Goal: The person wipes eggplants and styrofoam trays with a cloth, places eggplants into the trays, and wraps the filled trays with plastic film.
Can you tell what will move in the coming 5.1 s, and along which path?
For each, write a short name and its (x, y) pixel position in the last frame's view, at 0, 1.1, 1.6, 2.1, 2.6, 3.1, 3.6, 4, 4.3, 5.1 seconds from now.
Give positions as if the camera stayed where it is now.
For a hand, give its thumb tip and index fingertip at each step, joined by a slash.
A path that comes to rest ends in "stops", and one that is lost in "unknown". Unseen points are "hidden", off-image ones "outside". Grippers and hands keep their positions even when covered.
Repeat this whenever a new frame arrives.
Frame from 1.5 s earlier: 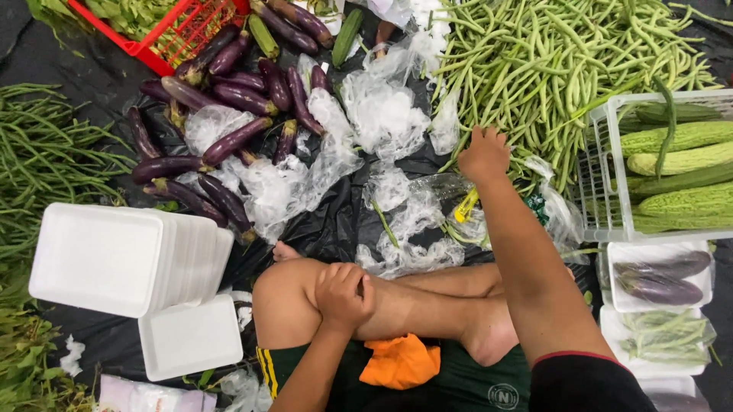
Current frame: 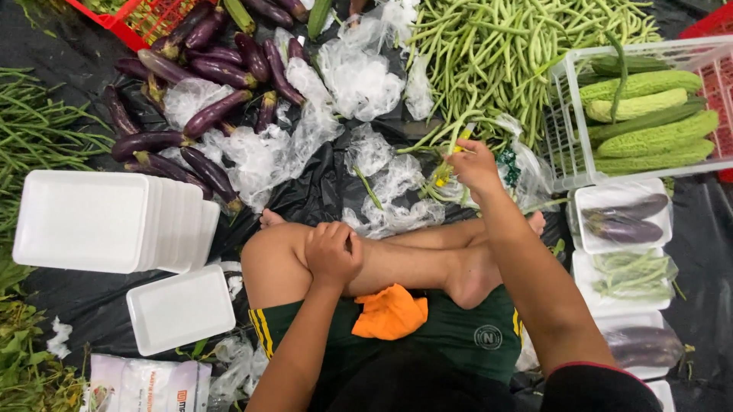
white styrofoam tray: (82, 221) (82, 221) (82, 221) (82, 221) (82, 221) (83, 210) (52, 205) (311, 201) (332, 226) (337, 227)
orange cloth: (389, 312) (389, 312) (389, 312) (389, 312) (389, 312) (389, 312) (389, 312) (384, 315) (430, 326) (502, 297)
left hand: (352, 231)/(352, 238) (415, 371)/(436, 366) unknown
right hand: (449, 158)/(461, 146) (443, 187)/(444, 179) (445, 187)/(442, 182) (441, 191)/(439, 188) (434, 191)/(432, 188) (431, 195)/(429, 192) (413, 259)/(411, 248) (393, 327)/(389, 314) (443, 315)/(447, 320) (502, 317)/(523, 312)

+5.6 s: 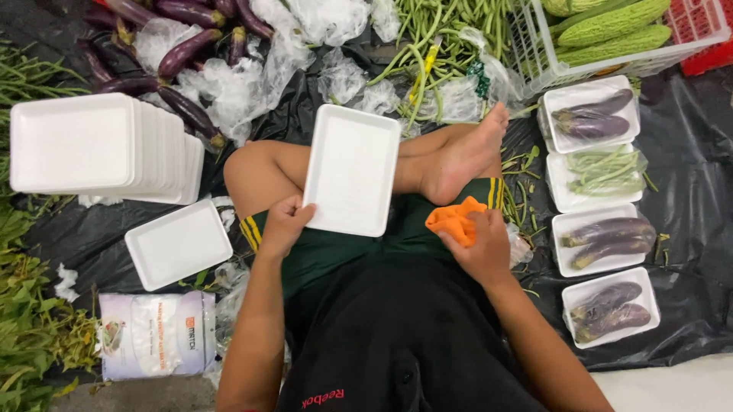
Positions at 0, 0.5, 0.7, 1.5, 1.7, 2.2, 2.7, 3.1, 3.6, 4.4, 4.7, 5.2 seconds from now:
white styrofoam tray: (352, 171) (409, 190) (412, 199) (379, 151) (384, 167) (406, 152) (415, 188) (419, 180) (396, 182) (391, 168) (392, 171) (404, 162)
orange cloth: (455, 221) (490, 148) (441, 119) (378, 251) (441, 155) (400, 264) (471, 159) (421, 261) (429, 161) (423, 146) (408, 156) (392, 173)
left hand: (315, 206)/(302, 219) (362, 214)/(367, 192) (373, 198)/(385, 191) (325, 176)/(326, 167) (332, 183)/(335, 170) (345, 173)/(352, 159) (370, 195)/(377, 184) (370, 195)/(373, 181) (358, 185)/(362, 177) (357, 167)/(360, 161) (355, 166)/(359, 156) (358, 165)/(359, 151)
right hand: (446, 230)/(467, 219) (478, 143)/(509, 165) (426, 116)/(456, 132) (371, 255)/(394, 240) (428, 158)/(459, 164) (401, 261)/(411, 249) (458, 171)/(477, 168) (417, 260)/(425, 248) (427, 170)/(441, 163) (412, 162)/(436, 146) (406, 176)/(418, 156) (387, 193)/(397, 179)

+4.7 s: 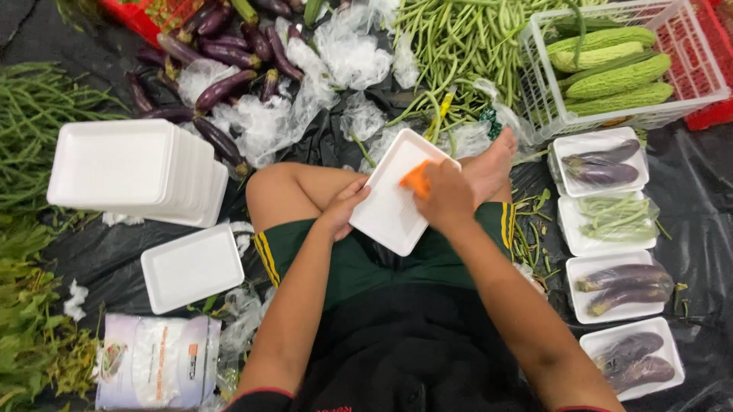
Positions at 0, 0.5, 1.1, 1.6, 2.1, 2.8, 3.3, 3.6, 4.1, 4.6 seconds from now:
white styrofoam tray: (403, 192) (415, 184) (420, 183) (417, 201) (413, 199) (406, 178) (409, 183) (407, 188) (414, 187) (410, 192)
orange cloth: (418, 180) (404, 191) (358, 228) (449, 190) (453, 187) (429, 156) (380, 236) (418, 159) (358, 227) (384, 202)
left hand: (369, 187)/(372, 179) (372, 186)/(373, 174) (371, 188)/(373, 172) (388, 204)/(384, 188) (386, 199)/(382, 188) (369, 187)/(368, 176) (371, 188)/(370, 181) (374, 190)/(372, 182) (368, 191)/(372, 184) (377, 198)/(373, 187)
right hand: (416, 198)/(428, 179) (400, 208)/(409, 195) (364, 240)/(366, 222) (444, 208)/(451, 193) (451, 202)/(458, 189) (412, 165)/(432, 150) (382, 252)/(385, 238) (404, 175)/(422, 162) (357, 235)/(362, 221) (390, 212)/(391, 193)

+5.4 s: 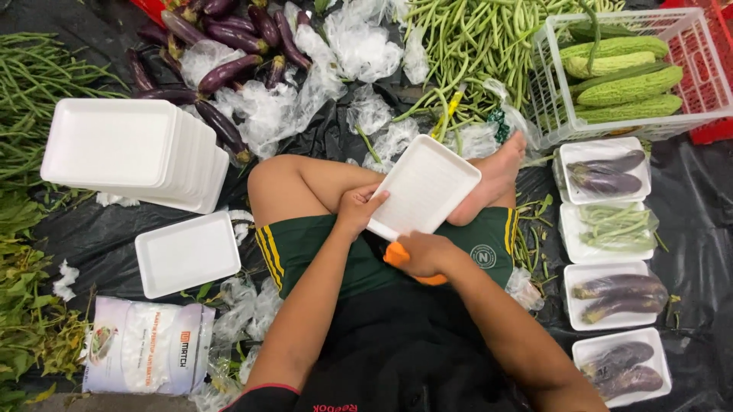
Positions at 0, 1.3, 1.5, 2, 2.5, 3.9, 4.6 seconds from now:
white styrofoam tray: (421, 191) (419, 195) (418, 194) (422, 197) (421, 204) (355, 117) (361, 137)
orange cloth: (404, 259) (416, 149) (389, 172) (401, 257) (434, 190) hidden (387, 177)
left hand: (388, 193)/(384, 185) (388, 196)/(386, 187) (367, 179)/(380, 191) (388, 196)/(386, 193) (395, 200)/(390, 194) (332, 125)/(322, 123) (340, 136)/(337, 129)
right hand: (402, 267)/(401, 246) (406, 164)/(422, 150) (384, 189)/(395, 174) (394, 261)/(398, 245) (430, 208)/(442, 190) (374, 231)/(360, 227) (410, 180)/(419, 165)

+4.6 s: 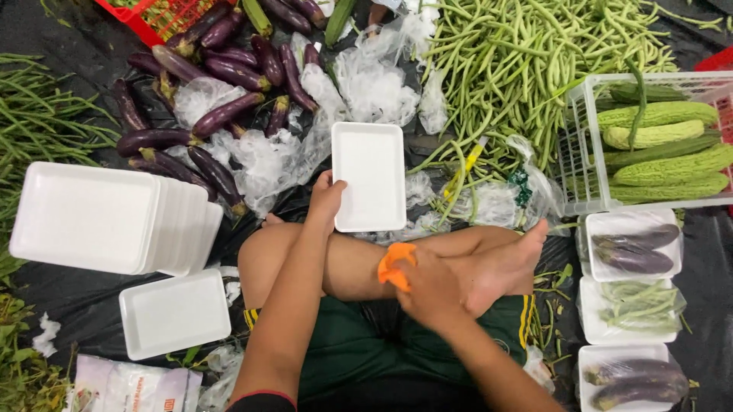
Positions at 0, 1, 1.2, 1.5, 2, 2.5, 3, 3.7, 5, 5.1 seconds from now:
orange cloth: (396, 265) (440, 202) (438, 202) (441, 203) (444, 209) (437, 206) (432, 205) (437, 205) (384, 238) (380, 255)
purple eggplant: (277, 117) (277, 117) (277, 117) (277, 117) (277, 117) (277, 117) (284, 133) (208, 105) (380, 212) (379, 209)
left hand: (345, 183)/(342, 172) (361, 192)/(341, 180) (360, 190)/(338, 165) (307, 172)/(293, 157) (303, 158)/(303, 156) (277, 137)/(265, 128) (277, 157)/(267, 136) (211, 89)/(216, 97) (379, 184)/(384, 201) (379, 182)/(382, 202)
right hand: (421, 268)/(434, 259) (442, 187)/(448, 181) (442, 185)/(449, 182) (454, 185)/(456, 183) (456, 188)/(460, 187) (449, 186)/(452, 184) (444, 184)/(445, 183) (447, 180)/(441, 185) (372, 245)/(383, 229) (369, 261)/(380, 244)

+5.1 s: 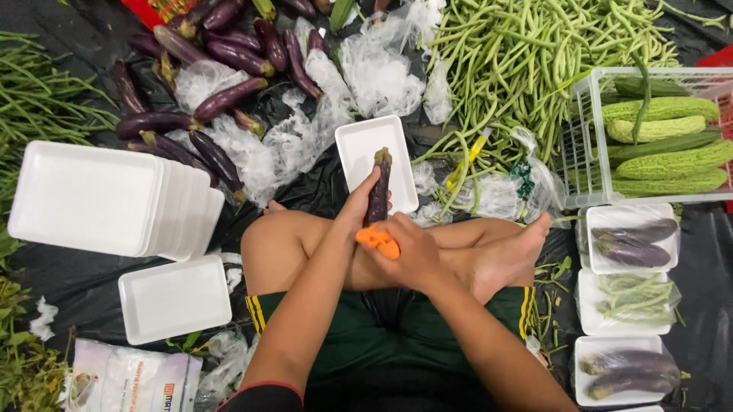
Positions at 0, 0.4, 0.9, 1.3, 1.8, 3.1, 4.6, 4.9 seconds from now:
orange cloth: (378, 241) (440, 209) (381, 244) (442, 203) (386, 228) (424, 249) (389, 289) (434, 217)
purple eggplant: (378, 195) (384, 206) (380, 195) (387, 200) (382, 197) (380, 206) (383, 213) (388, 217)
left hand: (378, 168)/(380, 189) (391, 170)/(403, 190) (374, 165)/(392, 178) (383, 164)/(400, 184) (377, 164)/(389, 183) (376, 171)/(391, 181) (375, 177)/(391, 187) (393, 186)/(400, 188)
right hand: (366, 247)/(378, 230) (454, 178)/(454, 181) (372, 250)/(382, 234) (442, 173)/(453, 170) (379, 232)/(383, 222) (424, 222)/(431, 219) (375, 273)/(378, 274) (433, 189)/(433, 199)

